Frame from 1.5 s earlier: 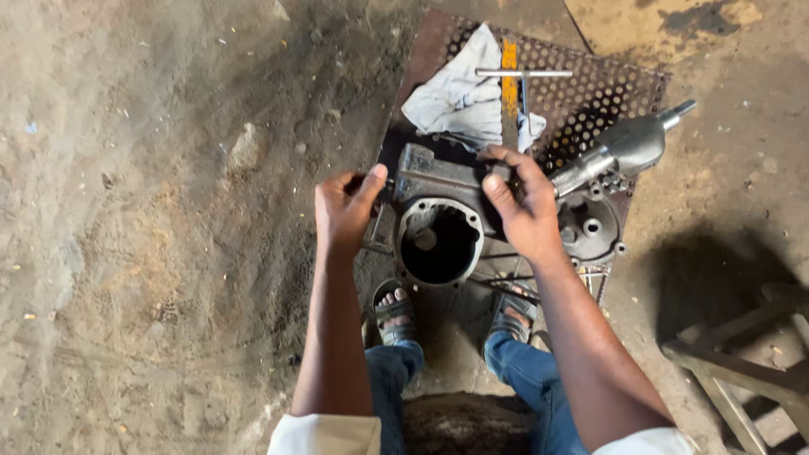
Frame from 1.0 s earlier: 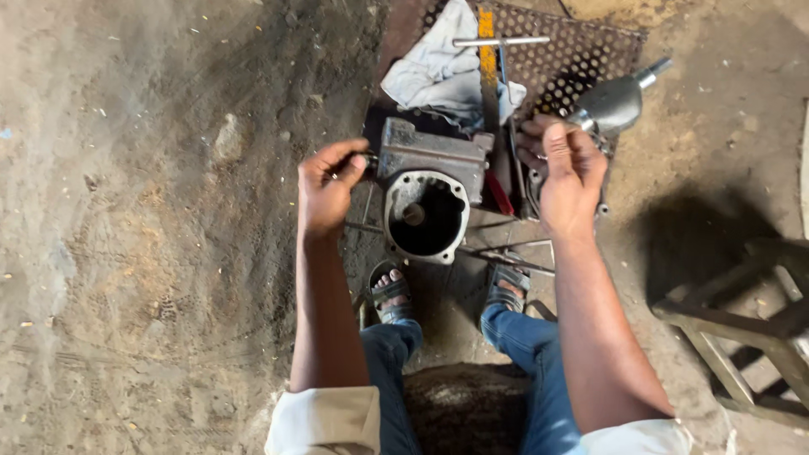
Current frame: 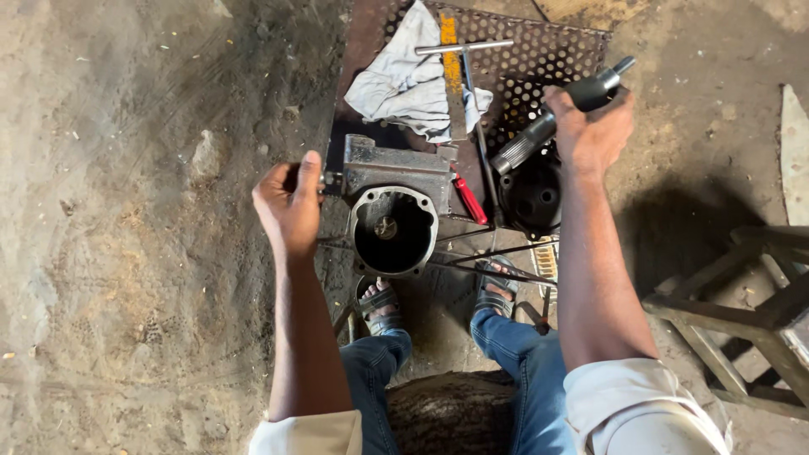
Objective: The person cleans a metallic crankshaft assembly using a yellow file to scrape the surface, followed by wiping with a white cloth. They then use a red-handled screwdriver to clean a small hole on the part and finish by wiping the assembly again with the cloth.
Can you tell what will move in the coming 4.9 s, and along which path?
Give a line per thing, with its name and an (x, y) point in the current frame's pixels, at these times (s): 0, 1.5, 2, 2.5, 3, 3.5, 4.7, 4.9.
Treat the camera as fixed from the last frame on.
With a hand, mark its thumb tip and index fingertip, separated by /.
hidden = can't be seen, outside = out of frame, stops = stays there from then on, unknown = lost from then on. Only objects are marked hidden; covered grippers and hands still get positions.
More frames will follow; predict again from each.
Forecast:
metal splined shaft assembly with roller: (569, 109) (556, 101) (537, 130) (476, 192) (504, 199) (499, 196) (506, 217) (490, 220)
left hand: (313, 155)/(314, 185) (304, 152)/(304, 156) (434, 189)/(450, 155) (496, 230)/(429, 168) (452, 194)/(453, 190) (463, 201)/(458, 203) (494, 237)/(491, 207) (477, 219)/(478, 206)
right hand: (553, 90)/(598, 90) (597, 64)/(612, 33) (614, 79)/(585, 44) (519, 150)/(493, 127) (552, 138)/(518, 135) (540, 138)/(506, 137) (547, 156)/(513, 159) (528, 165)/(493, 163)

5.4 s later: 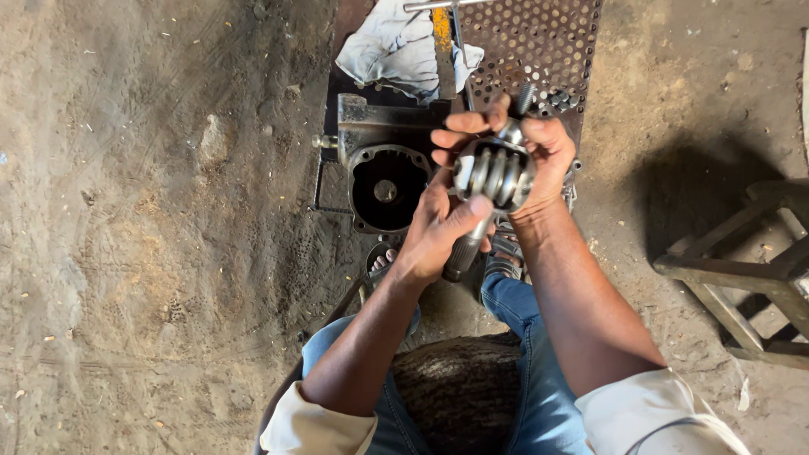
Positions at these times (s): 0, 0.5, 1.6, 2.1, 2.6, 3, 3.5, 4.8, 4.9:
metal splined shaft assembly with roller: (490, 185) (493, 185) (486, 183) (509, 158) (528, 140) (527, 136) (492, 140) (467, 177) (454, 180)
left hand: (480, 203)/(476, 161) (483, 208)/(484, 166) (472, 201)/(479, 167) (473, 201)/(480, 203) (489, 227)/(479, 216) (478, 227)/(478, 189) (476, 189)/(445, 162) (303, 149)/(319, 135) (311, 142)/(320, 136)
right hand: (533, 124)/(493, 123) (535, 120)/(499, 122) (523, 123)/(489, 123) (561, 88)/(530, 98) (590, 80)/(558, 82) (588, 78)/(558, 81) (560, 69)/(535, 79) (664, 137)/(576, 194) (629, 143)/(552, 188)

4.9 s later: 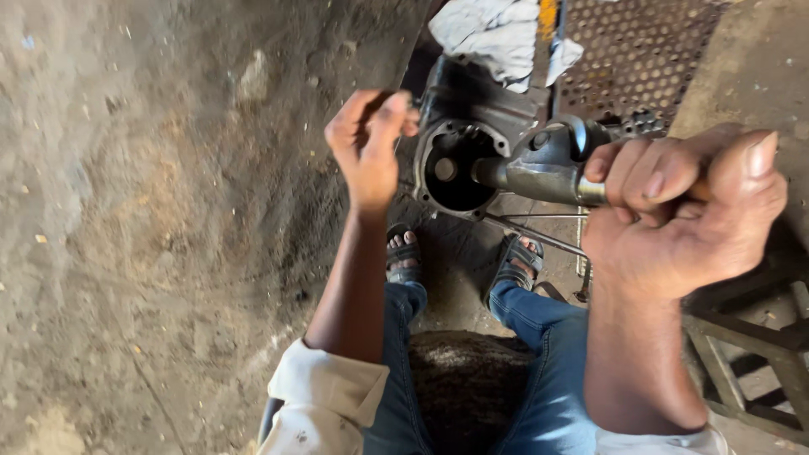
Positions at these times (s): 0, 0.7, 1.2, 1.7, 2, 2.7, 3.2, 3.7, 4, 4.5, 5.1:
metal splined shaft assembly with roller: (556, 169) (462, 171) (451, 172) (451, 166) (486, 178) (516, 157) (422, 102) (440, 101) (440, 96) (432, 85) (404, 86)
worn yellow flat file blade: (545, 29) (545, 29) (545, 29) (545, 29) (545, 29) (545, 29) (544, 19) (579, 51) (594, 102) (608, 102) (552, 114)
left hand: (395, 97)/(403, 94) (417, 110)/(416, 116) (423, 115)/(422, 116) (425, 118)/(425, 118) (454, 208)/(475, 121) (506, 207)/(521, 197) (396, 131)/(460, 159) (416, 119)/(469, 149) (415, 112)/(466, 142) (400, 105)/(458, 124) (372, 109)/(437, 84)
right hand: (785, 171)/(663, 201) (548, 158)/(520, 192) (510, 187)/(483, 199) (511, 170)/(484, 192) (633, 203)/(575, 231) (617, 61)/(616, 75) (532, 41)/(570, 19) (602, 73)/(597, 81) (566, 129)/(552, 130) (555, 139)/(564, 109) (522, 168)/(530, 135)

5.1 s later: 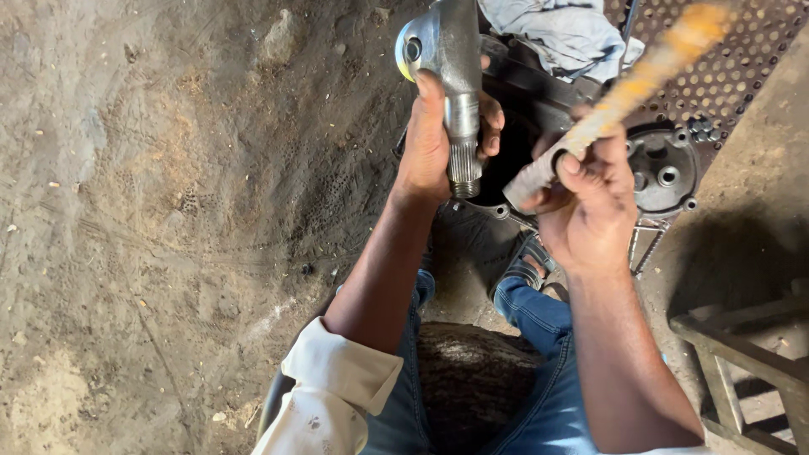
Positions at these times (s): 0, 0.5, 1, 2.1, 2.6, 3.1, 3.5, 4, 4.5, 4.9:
metal splined shaft assembly with roller: (449, 57) (448, 62) (433, 59) (450, 59) (449, 61) (446, 60) (435, 59) (447, 62) (456, 60) (473, 62)
worn yellow flat file blade: (613, 107) (589, 231) (538, 247) (553, 239) (546, 260) (558, 260) (579, 248) (568, 251) (604, 230) (580, 254)
left hand: (412, 79)/(484, 59) (444, 103)/(496, 90) (430, 89)/(467, 58) (461, 93)/(482, 63) (468, 99)/(496, 97) (468, 97)/(501, 98) (455, 88)/(471, 57) (487, 98)/(482, 58) (497, 95)/(507, 91) (511, 103)/(509, 94)
right hand: (569, 164)/(582, 129) (528, 185)/(540, 173) (497, 195)/(514, 176) (514, 180)/(531, 168) (513, 183)/(529, 174) (517, 179)/(532, 176) (527, 182)/(539, 172) (519, 181)/(532, 170) (540, 176)/(555, 148) (524, 187)/(539, 165)

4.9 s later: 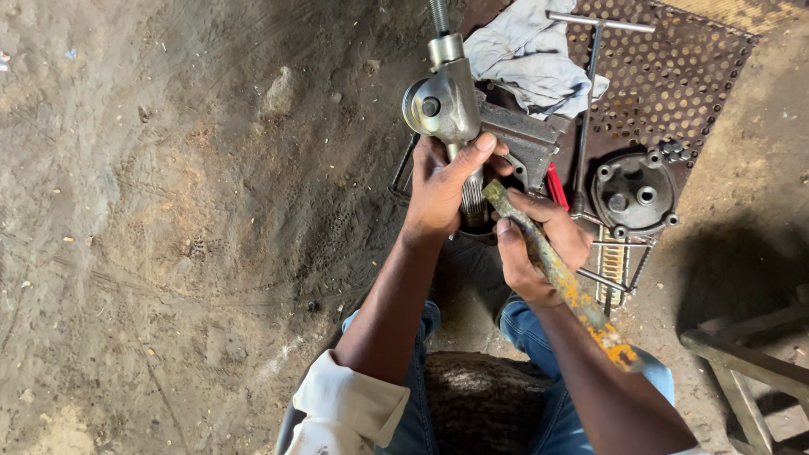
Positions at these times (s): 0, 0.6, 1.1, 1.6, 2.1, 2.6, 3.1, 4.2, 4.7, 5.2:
metal splined shaft assembly with roller: (450, 110) (455, 116) (440, 88) (439, 73) (420, 61) (415, 64) (425, 68) (435, 72) (430, 74) (433, 80)
worn yellow flat file blade: (561, 276) (600, 258) (669, 250) (646, 247) (646, 261) (611, 283) (604, 280) (659, 227) (635, 252) (645, 241)
left hand: (487, 143)/(486, 135) (425, 140)/(483, 117) (407, 143)/(471, 69) (426, 116)/(469, 70) (408, 94)/(447, 56) (420, 91)/(441, 63) (443, 92)/(431, 48) (455, 97)/(439, 48) (467, 87)/(420, 56) (471, 93)/(428, 60)
right hand: (507, 216)/(518, 196) (522, 206)/(532, 189) (568, 203)/(567, 161) (539, 191)/(550, 168) (539, 194)/(553, 178) (515, 193)/(536, 186) (515, 189)/(540, 186) (548, 169)/(558, 148) (518, 180)/(536, 173) (516, 181)/(534, 171)

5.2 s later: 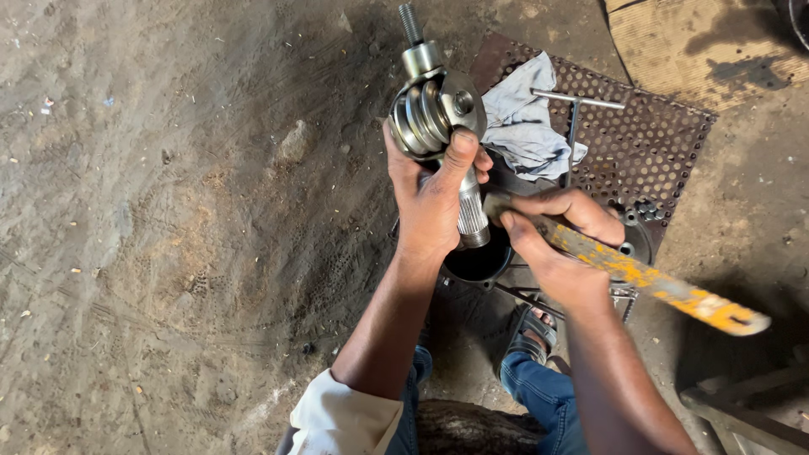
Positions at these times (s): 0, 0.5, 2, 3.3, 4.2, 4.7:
worn yellow flat file blade: (624, 267) (611, 273) (572, 290) (604, 295) (589, 292) (616, 289)
left hand: (470, 136)/(436, 112) (471, 135)/(437, 112) (476, 130)/(426, 102) (423, 124)/(422, 102) (428, 126)/(430, 101) (428, 127)/(428, 106)

